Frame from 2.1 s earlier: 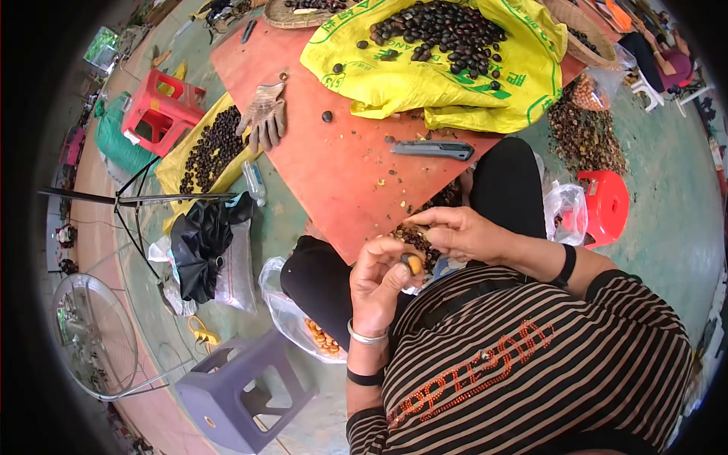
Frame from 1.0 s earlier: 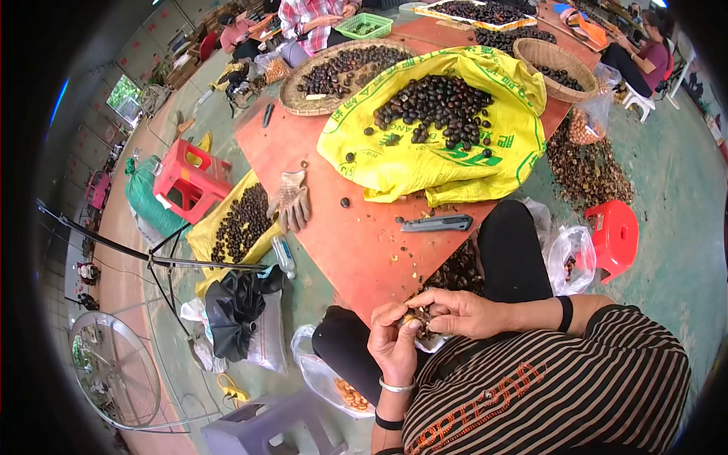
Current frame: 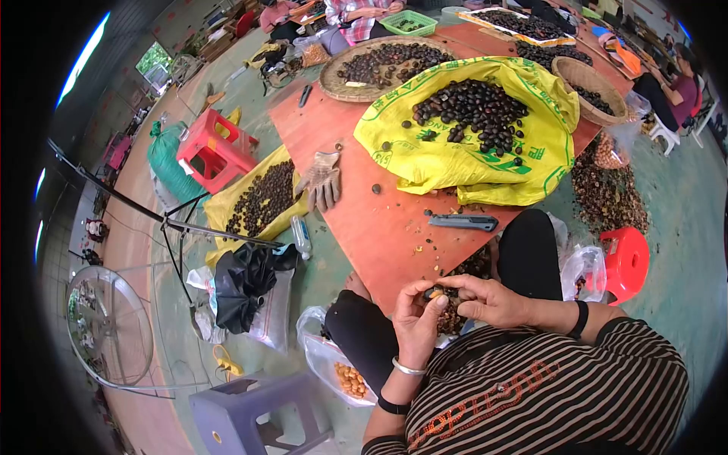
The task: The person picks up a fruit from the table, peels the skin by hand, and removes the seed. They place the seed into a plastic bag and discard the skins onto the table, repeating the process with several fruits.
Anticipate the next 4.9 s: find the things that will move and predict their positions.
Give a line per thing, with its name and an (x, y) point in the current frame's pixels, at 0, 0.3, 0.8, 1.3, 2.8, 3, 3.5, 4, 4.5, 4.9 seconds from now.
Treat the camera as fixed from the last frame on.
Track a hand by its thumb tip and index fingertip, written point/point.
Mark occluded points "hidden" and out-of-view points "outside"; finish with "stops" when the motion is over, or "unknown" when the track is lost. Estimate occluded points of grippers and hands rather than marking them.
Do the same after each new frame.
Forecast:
small dark-skinned fruit with orange interior: (436, 296) (431, 298) (440, 311) (428, 304) (432, 304) (432, 304) (439, 303) (442, 298) (448, 306) (464, 316)
left hand: (443, 299)/(432, 285) (438, 300)/(426, 288) (449, 312)/(439, 309) (433, 309)/(419, 295) (434, 313)/(424, 294) (434, 310)/(426, 295) (441, 307)/(427, 295) (446, 300)/(432, 288) (448, 310)/(434, 302) (469, 321)/(455, 309)
right hand: (460, 310)/(440, 281) (453, 308)/(434, 286) (444, 289)/(430, 277) (452, 321)/(428, 292) (460, 306)/(439, 290) (450, 315)/(430, 290) (455, 311)/(435, 292) (463, 300)/(446, 291) (462, 311)/(441, 303) (461, 302)/(449, 299)

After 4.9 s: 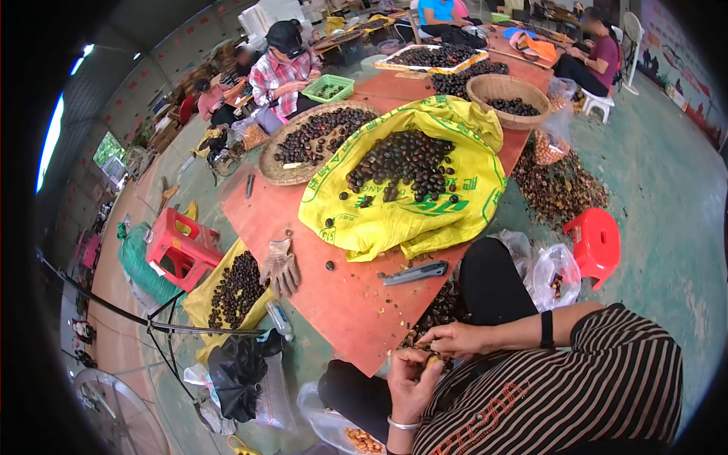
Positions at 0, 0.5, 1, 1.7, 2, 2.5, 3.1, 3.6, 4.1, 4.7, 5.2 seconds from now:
small dark-skinned fruit with orange interior: (433, 361) (408, 351) (407, 351) (397, 348) (404, 348) (425, 351) (399, 352) (397, 355) (403, 359) (396, 363) (403, 359)
left hand: (437, 364)/(420, 358) (413, 353)/(399, 346) (412, 354)/(398, 351) (402, 352)/(386, 344) (408, 349)/(394, 345) (430, 353)/(416, 349) (406, 351)/(389, 353) (402, 356)/(389, 351) (412, 363)/(394, 354) stops
right hand: (429, 348)/(419, 348) (424, 352)/(401, 344) (418, 351)/(400, 345) (418, 358)/(393, 337) (422, 353)/(400, 338) (425, 346)/(410, 338) (421, 350)/(396, 341) (419, 335)/(406, 329) (421, 357)/(403, 352) (419, 368)/(396, 351) (418, 358)/(397, 351)

